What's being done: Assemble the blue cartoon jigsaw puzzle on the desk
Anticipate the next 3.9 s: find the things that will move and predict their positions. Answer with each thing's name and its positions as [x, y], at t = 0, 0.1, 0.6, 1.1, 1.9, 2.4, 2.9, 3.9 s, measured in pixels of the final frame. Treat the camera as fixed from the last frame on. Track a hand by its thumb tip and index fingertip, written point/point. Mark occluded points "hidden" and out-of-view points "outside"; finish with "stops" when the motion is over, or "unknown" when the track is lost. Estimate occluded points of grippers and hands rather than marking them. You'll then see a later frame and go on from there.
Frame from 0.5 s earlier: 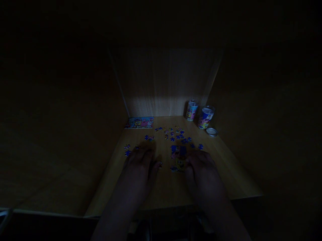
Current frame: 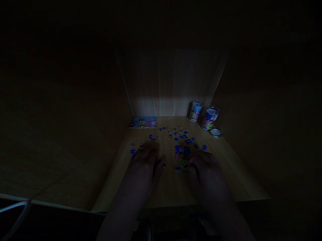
pink and blue puzzle piece: [169, 131] [169, 131] [169, 131] hidden hidden [168, 133] [165, 135] [175, 166]
left hand: [162, 160]/[161, 151] [162, 161]/[160, 151] [160, 153]/[163, 149] [170, 131]/[172, 133] [170, 132]/[168, 130] [164, 134]/[167, 137] [163, 136]/[165, 139] [171, 163]/[177, 165]

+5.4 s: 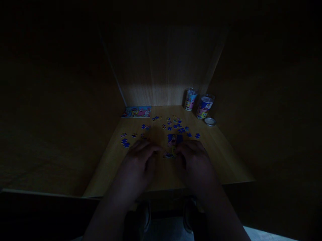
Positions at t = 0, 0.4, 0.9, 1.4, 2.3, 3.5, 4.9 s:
small joined puzzle section: hidden [154, 152] [156, 154] [162, 155] hidden [159, 155] [159, 155]
left hand: [151, 155]/[162, 153] [149, 153]/[154, 151] [153, 155]/[156, 153] [159, 157]/[163, 155] [167, 174]/[170, 164] [143, 152]/[145, 151] [144, 147]/[143, 138]

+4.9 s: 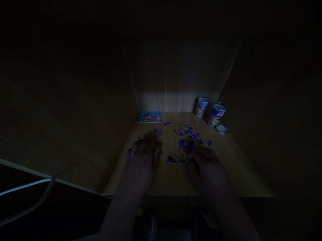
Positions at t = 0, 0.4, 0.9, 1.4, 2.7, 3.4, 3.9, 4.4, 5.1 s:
blue and yellow puzzle piece: hidden hidden [154, 162] [158, 159] [172, 154] [170, 154] hidden hidden [168, 155]
left hand: [158, 150]/[156, 142] [152, 155]/[155, 155] [152, 161]/[154, 162] [153, 159]/[157, 161] [165, 154]/[172, 154] [162, 155]/[171, 154] [165, 159]/[172, 160] [168, 162]/[175, 163] [211, 208]/[205, 208]

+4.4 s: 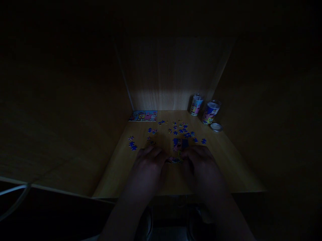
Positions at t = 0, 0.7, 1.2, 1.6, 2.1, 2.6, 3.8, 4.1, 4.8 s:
blue patterned puzzle piece: [154, 152] [154, 152] [154, 152] [154, 152] [156, 152] [156, 153] [163, 151] stops
left hand: [162, 162]/[169, 162] [204, 207]/[199, 207] [180, 203]/[184, 207] [158, 173]/[163, 178] [155, 154]/[156, 155] [152, 152]/[157, 155] [158, 152]/[163, 153] stops
right hand: [187, 159]/[182, 160] [190, 159]/[187, 163] [191, 158]/[188, 162] [190, 157]/[187, 161] [190, 157]/[187, 161] [183, 164]/[173, 161] [180, 168]/[169, 165] stops

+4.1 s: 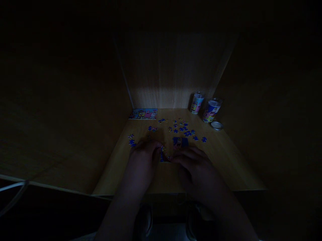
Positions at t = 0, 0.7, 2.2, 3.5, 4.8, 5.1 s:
blue patterned puzzle piece: [163, 148] [163, 148] [161, 141] stops
left hand: [158, 149]/[162, 149] [159, 149]/[164, 149] [154, 148]/[157, 145] [154, 149]/[156, 148] [157, 149]/[161, 150] [156, 150]/[162, 150]

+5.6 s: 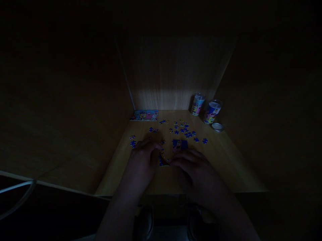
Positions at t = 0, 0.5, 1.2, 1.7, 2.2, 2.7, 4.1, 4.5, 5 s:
left hand: [154, 151]/[163, 150] [161, 150]/[165, 146] [159, 147]/[160, 146] [150, 149]/[151, 148] [153, 150]/[151, 149] [150, 155]/[153, 156] [156, 157]/[161, 156] [164, 163]/[167, 161] [164, 164]/[167, 163]
right hand: [181, 172]/[168, 166] [181, 170]/[169, 166] [184, 162]/[176, 159] [184, 161]/[176, 157] [184, 161]/[176, 159] [184, 161]/[176, 158] [171, 147]/[169, 148] [168, 149]/[165, 149] [168, 149]/[165, 152]

